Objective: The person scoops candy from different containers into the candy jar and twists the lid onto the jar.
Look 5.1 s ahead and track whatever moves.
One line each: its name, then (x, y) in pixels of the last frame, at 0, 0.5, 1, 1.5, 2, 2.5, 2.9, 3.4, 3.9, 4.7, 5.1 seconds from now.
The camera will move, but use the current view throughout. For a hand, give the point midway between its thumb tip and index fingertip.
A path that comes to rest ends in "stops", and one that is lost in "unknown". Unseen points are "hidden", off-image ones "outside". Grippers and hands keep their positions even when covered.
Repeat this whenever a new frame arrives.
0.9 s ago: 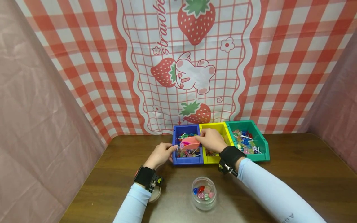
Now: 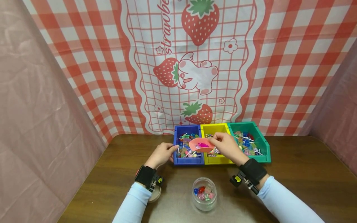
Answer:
pink plastic scoop: (201, 145) (206, 158) (213, 168) (210, 175) (210, 181) (207, 185) (207, 185) (208, 184) (207, 178) (194, 140) (192, 147)
scoopful of pink, purple and red candies: (202, 146) (207, 158) (214, 167) (212, 174) (211, 179) (209, 183) (203, 191) (201, 196) (203, 192) stops
right hand: (215, 142) (219, 151) (223, 157) (220, 164) (219, 169) (217, 173) (216, 173) (216, 172) (217, 165) (203, 133) (196, 136)

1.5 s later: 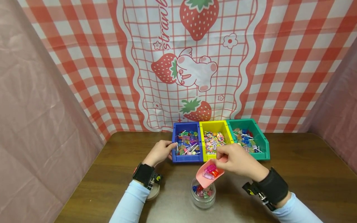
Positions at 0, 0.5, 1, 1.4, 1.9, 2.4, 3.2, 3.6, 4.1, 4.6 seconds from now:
pink plastic scoop: (209, 173) (209, 179) (206, 183) (206, 183) (207, 183) (206, 176) (193, 138) (191, 145) (186, 146) (187, 140)
scoopful of pink, purple and red candies: (211, 172) (210, 177) (208, 181) (201, 188) (200, 194) (202, 190) stops
right hand: (219, 162) (218, 167) (216, 171) (215, 171) (215, 171) (216, 163) (202, 130) (194, 134) (193, 137) (192, 132)

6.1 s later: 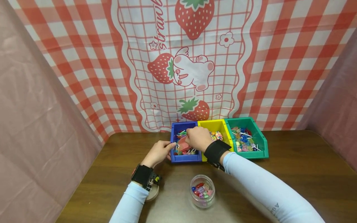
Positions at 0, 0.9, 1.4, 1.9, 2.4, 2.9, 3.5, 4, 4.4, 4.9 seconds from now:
pink plastic scoop: (184, 143) (181, 143) (183, 138) (183, 137) (183, 138) (185, 136) (186, 135) (190, 134) (197, 141) (205, 153)
scoopful of orange and pale lollipops: hidden hidden hidden hidden hidden hidden hidden hidden (197, 143) (205, 155)
right hand: (192, 138) (190, 137) (194, 134) (195, 133) (194, 134) (197, 133) (198, 132) (203, 133) (211, 138) (218, 147)

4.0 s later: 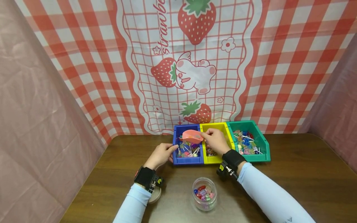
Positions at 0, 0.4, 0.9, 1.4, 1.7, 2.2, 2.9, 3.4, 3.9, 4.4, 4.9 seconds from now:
pink plastic scoop: (192, 136) (199, 143) (207, 155) (211, 164) (211, 167) (212, 176) (211, 181) (211, 181) (211, 182) (215, 178) (229, 146)
scoopful of orange and pale lollipops: hidden (199, 146) (207, 157) (212, 164) (213, 167) (214, 177) (211, 184) (203, 192) stops
right hand: (205, 135) (213, 140) (220, 150) (224, 154) (224, 157) (222, 164) (220, 169) (220, 169) (219, 170) (224, 167) (240, 143)

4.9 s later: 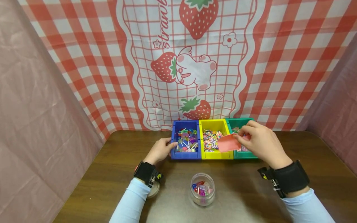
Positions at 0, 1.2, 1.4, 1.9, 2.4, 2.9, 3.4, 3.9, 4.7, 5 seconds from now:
pink plastic scoop: (229, 143) hidden hidden (218, 141) (217, 138) (211, 137) (213, 136) (215, 135) (221, 134) (223, 135)
scoopful of swirl lollipops: hidden hidden hidden hidden hidden (207, 139) (208, 138) (208, 137) (211, 133) (211, 135)
right hand: (240, 140) (221, 135) (220, 133) (225, 132) (223, 131) (219, 133) (224, 132) (227, 132) (233, 131) (234, 132)

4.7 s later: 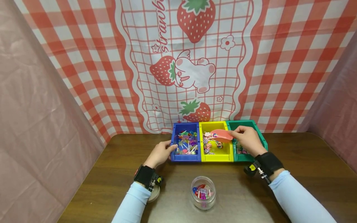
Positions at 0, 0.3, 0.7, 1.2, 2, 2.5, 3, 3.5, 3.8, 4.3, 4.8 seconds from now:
pink plastic scoop: (221, 136) (222, 137) (222, 146) (219, 169) (217, 178) (216, 179) (214, 180) (212, 180) (213, 175) (225, 150) (217, 145)
scoopful of swirl lollipops: (211, 136) (211, 137) (211, 148) (208, 173) (206, 184) (205, 188) (203, 189) (200, 192) stops
right hand: (233, 133) (234, 134) (233, 142) (230, 160) (227, 168) (226, 170) (223, 173) (222, 173) (224, 168) (236, 146) (224, 141)

